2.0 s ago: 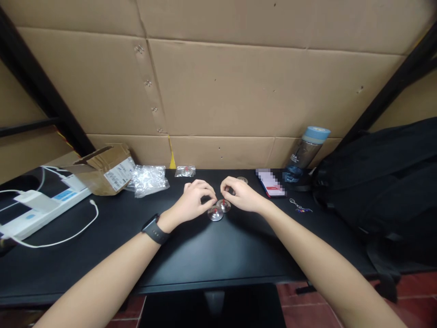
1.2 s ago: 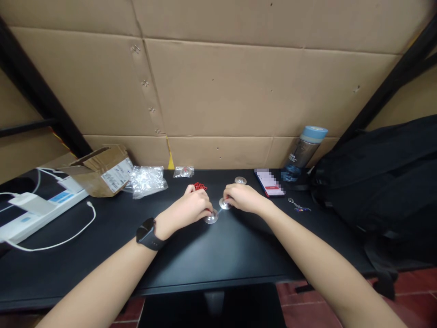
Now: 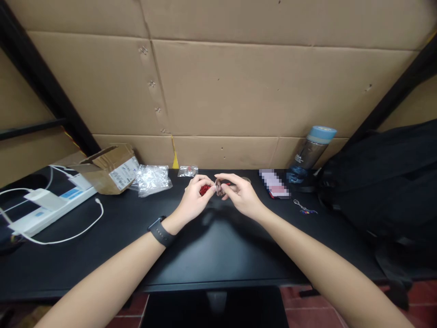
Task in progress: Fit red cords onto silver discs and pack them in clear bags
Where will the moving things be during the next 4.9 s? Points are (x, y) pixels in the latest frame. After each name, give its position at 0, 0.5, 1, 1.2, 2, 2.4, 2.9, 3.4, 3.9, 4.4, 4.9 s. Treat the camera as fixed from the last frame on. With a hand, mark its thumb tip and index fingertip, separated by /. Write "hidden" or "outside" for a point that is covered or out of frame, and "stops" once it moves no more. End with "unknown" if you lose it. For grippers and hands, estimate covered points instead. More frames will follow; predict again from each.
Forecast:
silver disc: (219, 189) (228, 187) (231, 181) (239, 177) (243, 200) (241, 207) (236, 210) (232, 207) (230, 198) stops
silver disc: (221, 189) (228, 186) (232, 180) (239, 176) (244, 198) (242, 205) (236, 208) (233, 204) (231, 197) stops
small clear plastic bag: hidden hidden (154, 175) (182, 177) (227, 200) (227, 202) (225, 201) (225, 201) (230, 203) (231, 206) (229, 201)
left hand: (215, 187)/(216, 189) (189, 174)/(190, 167) (151, 166)/(151, 166) (172, 163)/(170, 162) (224, 231)/(234, 222) (227, 232)/(239, 219) (227, 232)/(239, 221) (226, 234)/(239, 221) (225, 234)/(236, 220) (217, 213)/(227, 200) (224, 209)/(223, 201)
right hand: (222, 186)/(216, 178) (222, 193)/(219, 181) (228, 186)/(225, 176) (232, 181)/(230, 169) (240, 216)/(241, 205) (242, 221)/(242, 209) (244, 216)/(236, 209) (231, 209)/(236, 199) (230, 199)/(232, 194) (242, 202)/(235, 196) (237, 200)/(238, 199)

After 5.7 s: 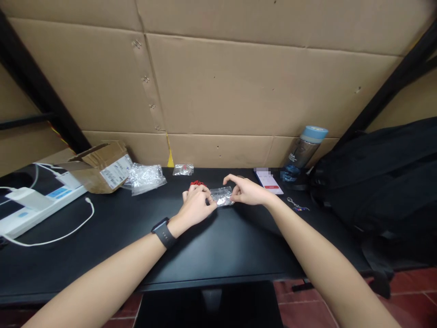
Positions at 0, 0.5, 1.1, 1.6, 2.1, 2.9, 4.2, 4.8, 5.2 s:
silver disc: (222, 199) (222, 199) (220, 190) (228, 175) hidden hidden hidden hidden hidden
silver disc: (223, 197) (223, 198) (221, 189) (229, 174) hidden hidden hidden hidden hidden
small clear plastic bag: (222, 196) (222, 199) (219, 191) (225, 175) (201, 169) stops
silver disc: hidden hidden hidden hidden hidden (239, 179) (219, 192) stops
short red cord: hidden hidden hidden hidden hidden (203, 184) (215, 190) stops
left hand: (214, 202)/(210, 208) (219, 209)/(221, 199) (212, 190)/(213, 189) (191, 183)/(198, 176) (195, 189)/(196, 185) (202, 185)/(201, 189) (214, 193)/(215, 194) stops
right hand: (233, 200)/(224, 188) (229, 208)/(225, 199) (223, 198)/(222, 189) (229, 177)/(228, 168) (206, 169)/(211, 163) (240, 184)/(237, 176) (220, 204)/(221, 186) stops

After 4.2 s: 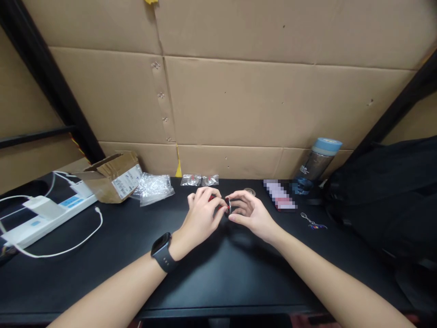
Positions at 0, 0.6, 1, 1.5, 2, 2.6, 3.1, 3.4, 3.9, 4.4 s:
silver disc: hidden hidden (236, 222) (236, 222) (236, 222) (236, 222) (236, 222) (236, 222) (234, 221) (234, 214)
short red cord: (225, 203) (225, 205) (226, 205) (226, 205) (227, 205) (232, 209) (236, 212) (238, 206) hidden hidden
left hand: (223, 207)/(224, 208) (223, 207)/(224, 208) (223, 207)/(225, 209) (224, 206)/(225, 208) (223, 206)/(224, 207) (225, 207)/(226, 208) (222, 217)/(237, 216) (228, 226)/(238, 221) (209, 203)/(216, 199) (208, 203)/(205, 203)
right hand: (230, 219)/(231, 200) (230, 218)/(231, 200) (230, 219)/(231, 201) (229, 219)/(231, 200) (230, 213)/(231, 206) (232, 209)/(230, 214) (238, 207)/(237, 212) (240, 202)/(239, 206) (241, 229)/(231, 216) (238, 218)/(232, 218)

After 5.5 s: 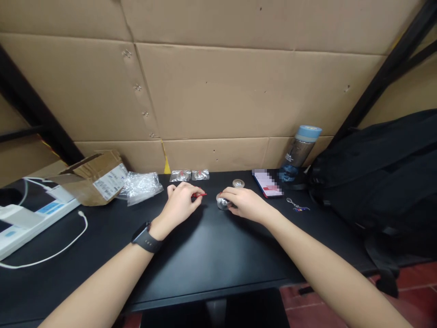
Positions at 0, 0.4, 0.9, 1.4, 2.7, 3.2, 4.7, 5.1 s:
silver disc: (223, 203) (224, 207) (226, 206) (219, 196) (217, 197) (222, 210) (217, 213) (217, 213)
short red cord: (201, 194) (204, 194) (205, 195) (216, 197) (216, 196) (222, 205) hidden hidden
left hand: (201, 196)/(204, 196) (206, 195)/(205, 198) (206, 199)/(208, 196) (215, 198)/(215, 200) (213, 198)/(214, 200) (213, 214)/(222, 213) (143, 190)/(145, 185) (141, 174)/(138, 173)
right hand: (231, 205)/(219, 200) (232, 209)/(217, 202) (225, 219)/(217, 202) (217, 210)/(219, 189) (223, 199)/(221, 203) (225, 205)/(227, 208) (226, 206)/(222, 202) (227, 206)/(222, 202)

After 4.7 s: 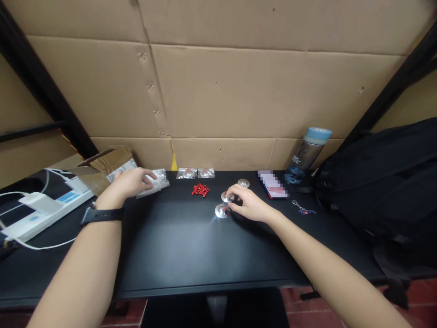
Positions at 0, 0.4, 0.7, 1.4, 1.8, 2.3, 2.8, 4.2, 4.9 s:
silver disc: (227, 196) (227, 196) (227, 196) (237, 201) (234, 203) (236, 203) (230, 197) (237, 187) (248, 203)
silver disc: (222, 210) (222, 210) (222, 210) (225, 212) (222, 210) (221, 211) (221, 201) (237, 188) (247, 205)
small clear plastic bag: (154, 177) (154, 175) (158, 165) (223, 189) (223, 189) (223, 189) (223, 189) (221, 191) (228, 197)
left hand: (151, 185)/(154, 181) (151, 170)/(148, 168) (156, 159)/(154, 161) (220, 210)/(229, 210) (222, 208)/(221, 210) (217, 206)/(217, 209) (214, 196)/(216, 197) (215, 203)/(216, 203) (229, 226)/(236, 213)
right hand: (231, 204)/(228, 200) (232, 205)/(227, 200) (231, 203)/(226, 199) (244, 200)/(240, 202) (237, 204)/(235, 203) (239, 199)/(239, 202) (236, 193)/(235, 195) (234, 193)/(232, 179) (247, 213)/(244, 206)

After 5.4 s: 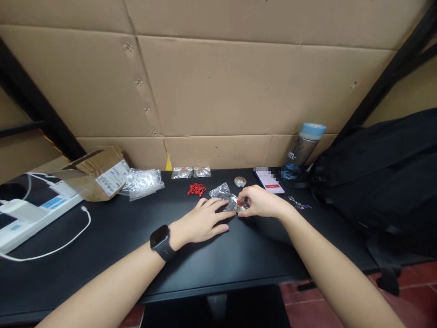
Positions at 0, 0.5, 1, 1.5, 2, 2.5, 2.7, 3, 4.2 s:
silver disc: (242, 204) (238, 203) (244, 207) (236, 203) (245, 202) (241, 206) (237, 205) (232, 200) (226, 195)
silver disc: (242, 206) (237, 205) (243, 209) (235, 205) (244, 204) (240, 208) (236, 207) (231, 201) (226, 197)
small clear plastic bag: (224, 196) (224, 195) (225, 197) (224, 197) (224, 197) (223, 196) (223, 195) (221, 194) (218, 188)
right hand: (240, 215)/(241, 207) (236, 211)/(235, 203) (247, 215)/(243, 209) (237, 209)/(235, 203) (247, 210)/(243, 206) (243, 213)/(244, 210) (237, 212)/(242, 208) (236, 205)/(239, 204) (231, 199)/(232, 194)

